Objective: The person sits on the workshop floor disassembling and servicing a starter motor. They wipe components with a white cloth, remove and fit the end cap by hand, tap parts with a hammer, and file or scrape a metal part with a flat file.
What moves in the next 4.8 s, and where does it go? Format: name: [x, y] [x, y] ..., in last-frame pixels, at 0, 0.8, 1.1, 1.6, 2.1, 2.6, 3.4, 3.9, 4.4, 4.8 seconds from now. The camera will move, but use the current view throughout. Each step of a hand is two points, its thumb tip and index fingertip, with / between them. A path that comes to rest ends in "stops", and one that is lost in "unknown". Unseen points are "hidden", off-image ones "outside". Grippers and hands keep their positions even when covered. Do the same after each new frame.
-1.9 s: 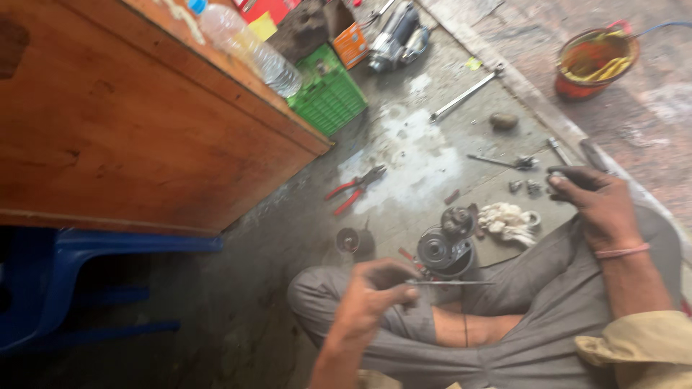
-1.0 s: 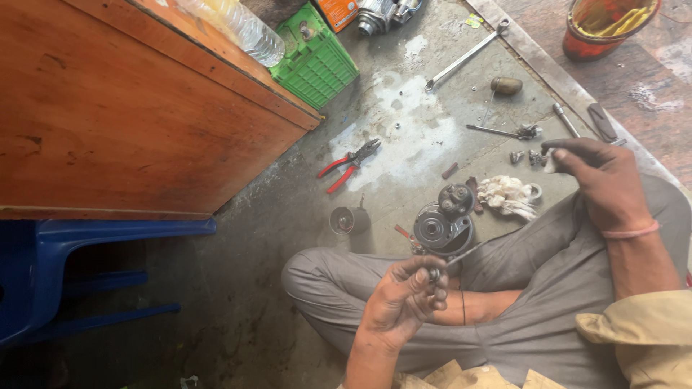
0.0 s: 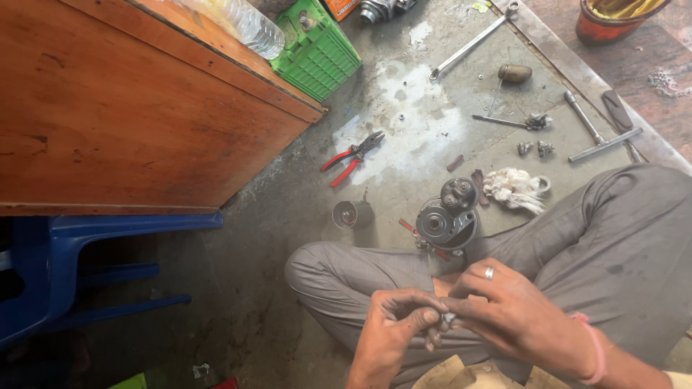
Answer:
long through bolt: [446, 320] [433, 309] [421, 302] [415, 305] [436, 306] [443, 320] [462, 335] [452, 319] [448, 317] [444, 318]
small silvery-white bracket: [449, 319] [467, 293] [458, 283] [455, 292] [488, 247] [453, 288] [453, 295] [453, 289] [456, 294] [450, 301]
left hand: [437, 313]/[443, 312] [406, 323]/[409, 323] [396, 321]/[394, 322] [395, 324]/[394, 303] [428, 324]/[423, 309] [445, 326]/[450, 319] [455, 332]/[464, 321] [463, 328]/[454, 318] [458, 326]/[452, 315] [456, 327]/[449, 320]
right hand: [463, 328]/[447, 306] [492, 300]/[469, 278] [478, 288]/[462, 273] [470, 302]/[453, 280] [495, 257]/[480, 249] [456, 291]/[445, 295] [458, 300]/[446, 303] [459, 293]/[441, 288] [461, 297]/[446, 292] [456, 307]/[441, 293]

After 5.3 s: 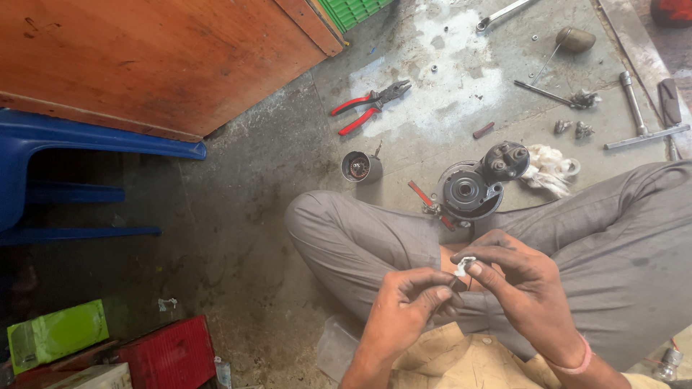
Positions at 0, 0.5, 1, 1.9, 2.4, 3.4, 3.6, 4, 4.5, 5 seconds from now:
long through bolt: [448, 285] [446, 291] [451, 303] [464, 320] [451, 314] [449, 309] [446, 310] [446, 309] [449, 290] [441, 280]
small silvery-white bracket: [465, 266] [464, 273] [467, 271] [469, 271] [466, 270] [462, 260] [464, 257] [481, 240] [472, 264] [629, 166]
left hand: [450, 291]/[459, 282] [460, 304]/[449, 292] [460, 304]/[459, 298] [455, 313]/[464, 321] [458, 309]/[466, 302] [454, 290]/[466, 287] [449, 287]/[468, 285] [441, 285]/[460, 289] [455, 282]/[464, 277] [441, 286]/[447, 280]
right hand: [472, 268]/[458, 258] [470, 276]/[456, 269] [472, 271]/[459, 272] [471, 269]/[464, 285] [467, 272]/[460, 283] [465, 260]/[459, 271] [469, 256]/[461, 267] [488, 238]/[472, 244] [464, 271]/[463, 263] [605, 172]/[603, 158]

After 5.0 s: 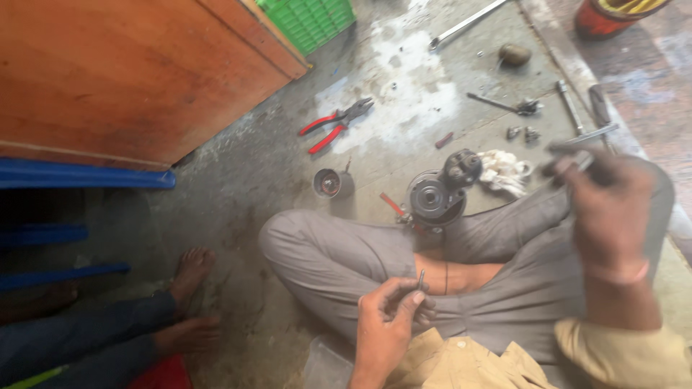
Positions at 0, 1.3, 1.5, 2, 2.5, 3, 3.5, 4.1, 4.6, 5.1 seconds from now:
long through bolt: [419, 287] [472, 278] [514, 225] [610, 104] [587, 108] [577, 108] [574, 105] [571, 106] [583, 103] [576, 106]
small silvery-white bracket: [573, 164] [551, 92] stops
black cylindrical motor housing with silver end cap: [333, 184] [333, 184] [333, 184] [320, 184] [339, 188] [359, 227] [387, 281] [372, 276] [388, 279] [373, 250]
left hand: [420, 293]/[426, 287] [473, 268]/[464, 261] [444, 263]/[432, 244] [339, 180]/[335, 171] [351, 192]/[327, 184] [334, 224]/[356, 208] [351, 267]/[387, 232] [342, 263]/[385, 252] [340, 270]/[388, 246] [350, 245]/[358, 217]
right hand: [554, 171]/[551, 159] [484, 297]/[466, 273] [508, 261]/[496, 249] [573, 128]/[568, 128] [556, 132]/[551, 131] [549, 132]/[546, 132] [546, 131]/[544, 130] [546, 133]/[545, 132] [552, 132]/[550, 127] [549, 137]/[546, 133]

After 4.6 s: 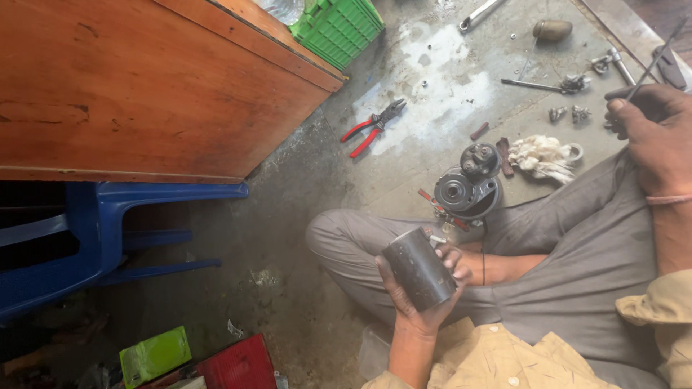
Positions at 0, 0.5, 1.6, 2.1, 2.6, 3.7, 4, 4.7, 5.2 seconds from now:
long through bolt: [652, 67] [643, 73] [633, 75] [628, 76] [624, 74] [487, 86] [513, 82] [482, 103] [499, 106]
black cylindrical motor housing with silver end cap: [418, 270] [406, 243] [427, 193] [420, 196] [430, 196] [426, 179] [425, 174] [424, 202] [439, 195]
left hand: [376, 262]/[423, 240] [384, 239]/[395, 213] [454, 196]/[416, 166] [443, 195]/[406, 172] [454, 196]/[414, 172] [458, 194]/[420, 173] [456, 197]/[422, 171] [463, 215]/[442, 188] [472, 217]/[455, 171]
right hand: [614, 106]/[612, 101] [610, 112]/[608, 108] [598, 112]/[600, 112] [596, 113]/[596, 113] [592, 114]/[593, 111] [466, 118]/[460, 119] [476, 119]/[472, 116] [465, 132]/[458, 130] [493, 128]/[479, 124]

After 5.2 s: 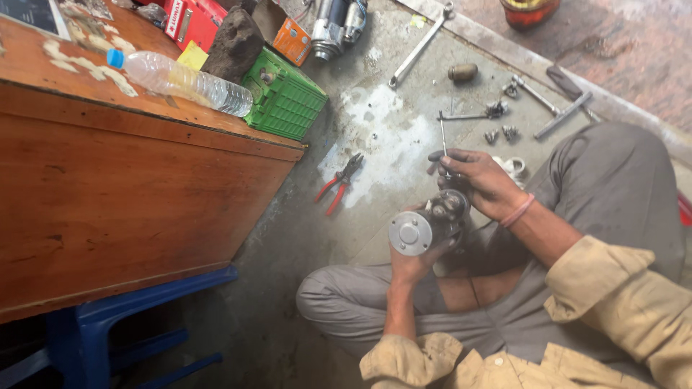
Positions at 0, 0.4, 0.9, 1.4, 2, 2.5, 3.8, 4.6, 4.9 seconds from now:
long through bolt: [443, 140] [471, 123] [469, 133] [459, 137] [454, 136] [451, 136] [486, 183] [480, 205] [474, 215]
black cylindrical motor housing with silver end cap: [415, 232] [422, 230] [431, 225] [423, 229] [421, 229] [435, 224] [457, 215] [476, 214] [479, 214]
left hand: [454, 244]/[425, 205] [428, 231]/[421, 184] [452, 215]/[441, 186] [433, 185]/[434, 181] [440, 202]/[437, 193] [446, 212]/[438, 192] [419, 166]/[469, 160] [427, 175]/[485, 189] [442, 172]/[487, 188]
right hand: [444, 160]/[432, 159] [464, 140]/[453, 140] [456, 148]/[454, 143] [451, 158]/[456, 144] [447, 157]/[452, 141] [446, 156]/[449, 140] [553, 192]/[543, 193] [531, 211]/[524, 207] [521, 233]/[516, 221]

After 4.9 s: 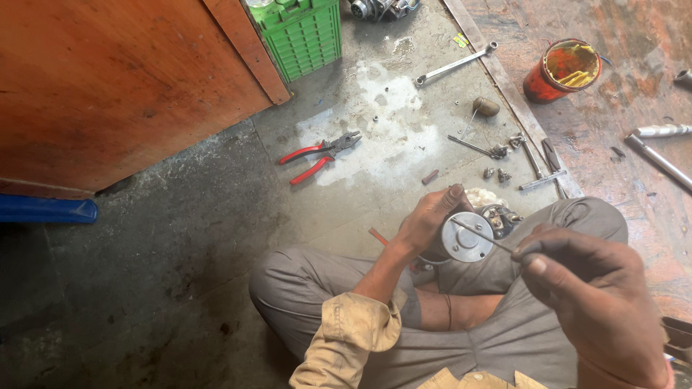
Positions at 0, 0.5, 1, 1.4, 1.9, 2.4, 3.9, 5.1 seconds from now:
long through bolt: [486, 238] [495, 234] [470, 220] [447, 218] hidden hidden hidden hidden
long through bolt: [470, 146] [470, 146] [470, 146] [470, 146] [470, 146] [470, 146] [470, 146] [517, 248]
black cylindrical motor housing with silver end cap: [463, 238] [465, 238] [462, 237] [453, 239] [438, 237] [441, 240] [412, 234] [448, 240]
left hand: [454, 187]/[468, 217] [458, 187]/[469, 216] [454, 186]/[468, 215] [451, 187]/[461, 211] [441, 197]/[449, 205] [434, 230]/[443, 218] [400, 224]/[408, 212] [448, 235]/[448, 216]
right hand: [535, 267]/[526, 255] [551, 259]/[539, 244] [493, 228]/[493, 216] [454, 222]/[458, 212] [434, 221]/[456, 204] [521, 168]/[521, 168] [520, 150]/[527, 147] [543, 236]/[567, 236]

